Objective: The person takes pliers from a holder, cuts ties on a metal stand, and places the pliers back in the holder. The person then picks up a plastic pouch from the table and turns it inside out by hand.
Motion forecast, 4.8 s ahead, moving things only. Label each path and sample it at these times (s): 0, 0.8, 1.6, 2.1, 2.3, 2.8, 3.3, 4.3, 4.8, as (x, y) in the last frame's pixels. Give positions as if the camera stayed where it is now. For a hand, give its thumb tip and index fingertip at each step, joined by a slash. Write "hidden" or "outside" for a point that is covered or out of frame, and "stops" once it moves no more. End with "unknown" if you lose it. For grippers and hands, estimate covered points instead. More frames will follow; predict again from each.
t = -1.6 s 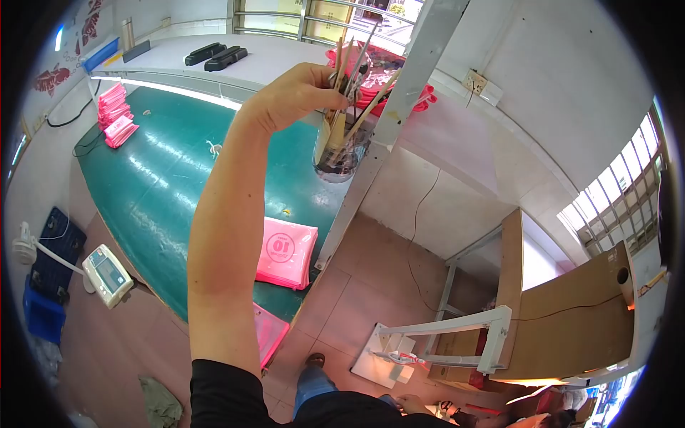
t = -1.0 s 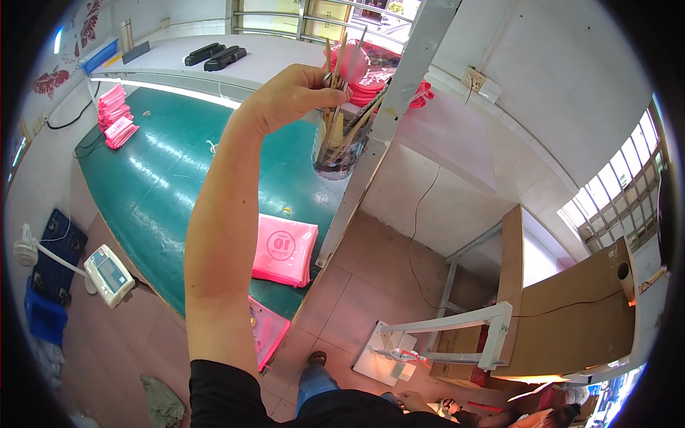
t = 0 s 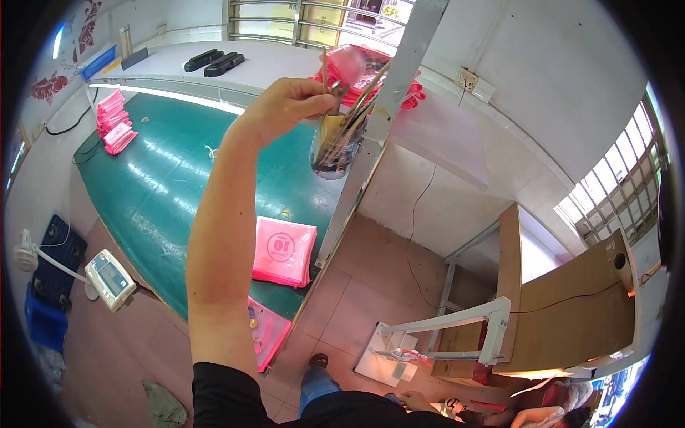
left hand: (330, 98)/(337, 98) (163, 407)/(157, 398) outside outside outside unknown
right hand: (398, 398)/(398, 398) (346, 366)/(346, 364) (266, 417)/(265, 412) (136, 397)/(138, 394) (101, 379)/(103, 376) (65, 370)/(66, 368) (53, 357)/(55, 356) unknown

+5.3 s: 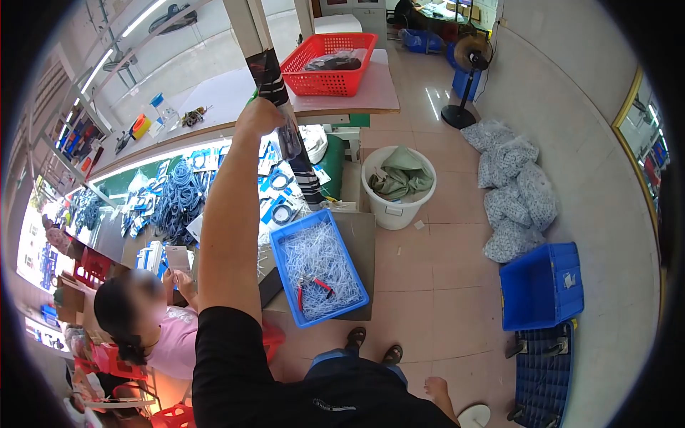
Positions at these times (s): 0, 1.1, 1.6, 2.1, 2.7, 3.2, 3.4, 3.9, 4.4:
left hand: (279, 122)/(275, 117) (279, 119)/(280, 116) (278, 117)/(278, 115) (267, 113)/(268, 113) (278, 121)/(272, 116) (285, 117)/(280, 116) (284, 116)/(278, 115) (268, 98)/(263, 97) (262, 100)/(260, 100)
right hand: (426, 380)/(424, 380) (425, 384)/(424, 384) (422, 384)/(421, 385) (422, 385)/(421, 387) (423, 384)/(421, 386) (422, 382)/(421, 383) (422, 383)/(421, 384) (393, 204)/(389, 198) (273, 113)/(280, 108)

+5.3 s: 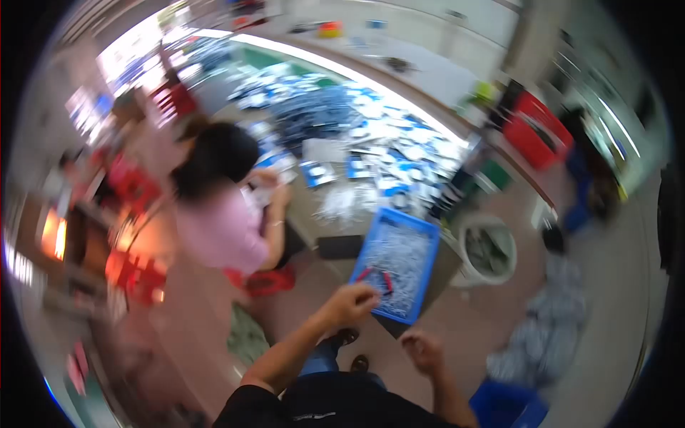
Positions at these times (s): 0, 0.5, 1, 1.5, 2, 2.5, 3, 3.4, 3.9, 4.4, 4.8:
small black pliers: (410, 341) (290, 405) (181, 373) (107, 299) (79, 263) (67, 270) (77, 271) (76, 274) (80, 270) (76, 274) (74, 278)
red plastic stool: (137, 276) (137, 276) (137, 276) (137, 276) (137, 276) (137, 276) (127, 283) (124, 286) (114, 280) stops
left hand: (375, 303)/(376, 296) (235, 412)/(236, 409) (140, 392)/(142, 392) (124, 373)/(126, 374) (109, 334)/(112, 336) (96, 323)/(98, 323) (102, 277)/(104, 281) (106, 280)/(108, 282) (78, 292)/(79, 297) stops
right hand: (406, 342)/(405, 339) (294, 404)/(294, 401) (178, 370)/(185, 375) (105, 301)/(109, 300) (78, 266)/(81, 265) (66, 271)/(68, 270) (77, 272)/(79, 272) (75, 275)/(77, 276) (80, 270)/(81, 271) (75, 275)/(76, 276) (74, 278)/(75, 279)

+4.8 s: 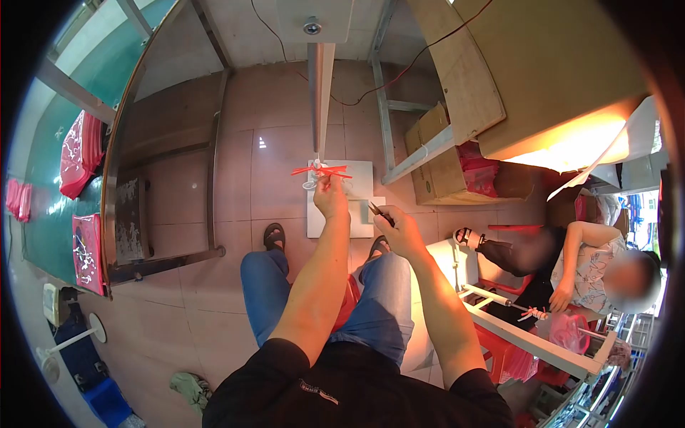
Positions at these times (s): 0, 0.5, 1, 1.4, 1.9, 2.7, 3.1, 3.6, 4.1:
small black pliers: (381, 214) (343, 187) (327, 178) (326, 178) (325, 177) (324, 175) (323, 175) (323, 175) (345, 197)
left hand: (335, 174)/(334, 175) (320, 187)/(322, 187) (315, 184)/(317, 182) (317, 184)/(318, 181) (317, 185)/(319, 182) (318, 185)/(318, 181) (316, 181)/(318, 178) (316, 179)/(319, 182) (304, 190)/(313, 191)
right hand: (377, 218)/(378, 211) (340, 193)/(342, 190) (325, 183)/(328, 185) (323, 181)/(326, 184) (323, 180)/(324, 184) (322, 177)/(321, 181) (320, 179)/(318, 181) (320, 179)/(319, 182) (337, 203)/(339, 201)

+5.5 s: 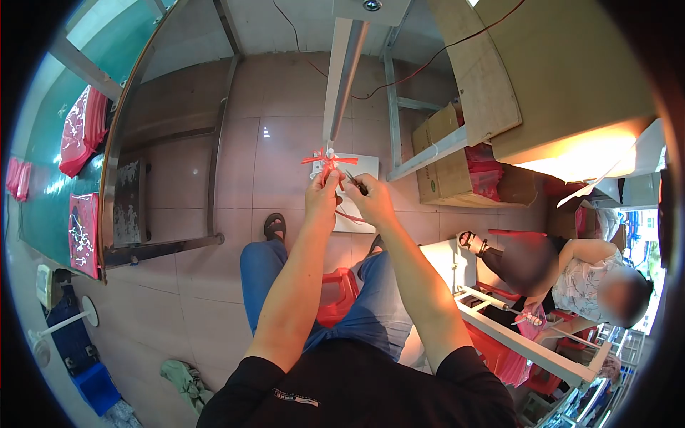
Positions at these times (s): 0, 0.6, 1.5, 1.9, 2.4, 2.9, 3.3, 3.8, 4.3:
small black pliers: (356, 183) (342, 168) (354, 159) (354, 143) (340, 123) (334, 123) (334, 121) (340, 129) (337, 129)
bunch of red ties: (329, 160) (326, 160) (319, 156) (318, 153) (310, 144) (314, 139) stops
left hand: (337, 170)/(338, 171) (327, 171)/(331, 172) (321, 149)/(321, 151) (317, 148)/(317, 148) (321, 139)/(317, 140) (326, 139)/(326, 138) stops
right hand: (348, 185)/(350, 185) (338, 170)/(345, 174) (344, 161)/(345, 165) (343, 149)/(346, 152) (332, 137)/(334, 135) (327, 135)/(330, 135) (327, 135)/(331, 134) (334, 136)/(334, 136) (332, 138)/(334, 142)

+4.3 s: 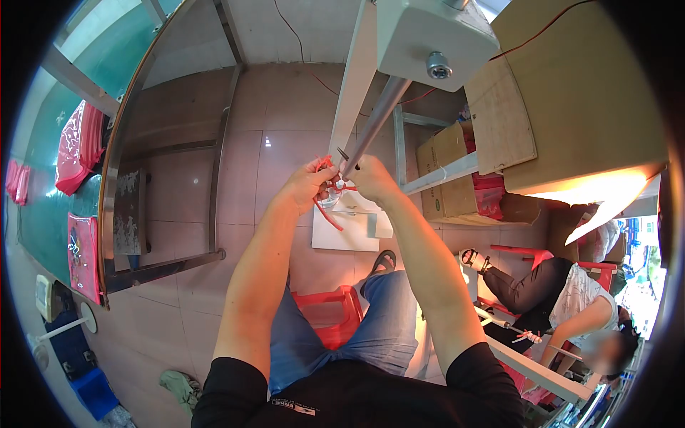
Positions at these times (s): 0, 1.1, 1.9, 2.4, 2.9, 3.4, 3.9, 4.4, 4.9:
small black pliers: (347, 157) (344, 165) (350, 170) (350, 174) (365, 176) stops
bunch of red ties: (326, 167) (323, 169) (335, 173) (329, 177) (323, 186) (322, 179) (322, 179) (314, 189) (318, 186)
left hand: (336, 166)/(335, 168) (335, 178)/(333, 174) (331, 180)/(333, 171) (331, 182)/(328, 176) (325, 184)/(328, 182) (316, 174)/(323, 177) (316, 167)/(325, 171) (316, 181)/(322, 178) (326, 187)/(328, 195)
right hand: (342, 167)/(343, 170) (341, 180)/(340, 179) (341, 181)/(340, 180) (346, 178)/(350, 177) (353, 180)/(352, 177) (347, 177)/(347, 181) (350, 175)/(351, 178) stops

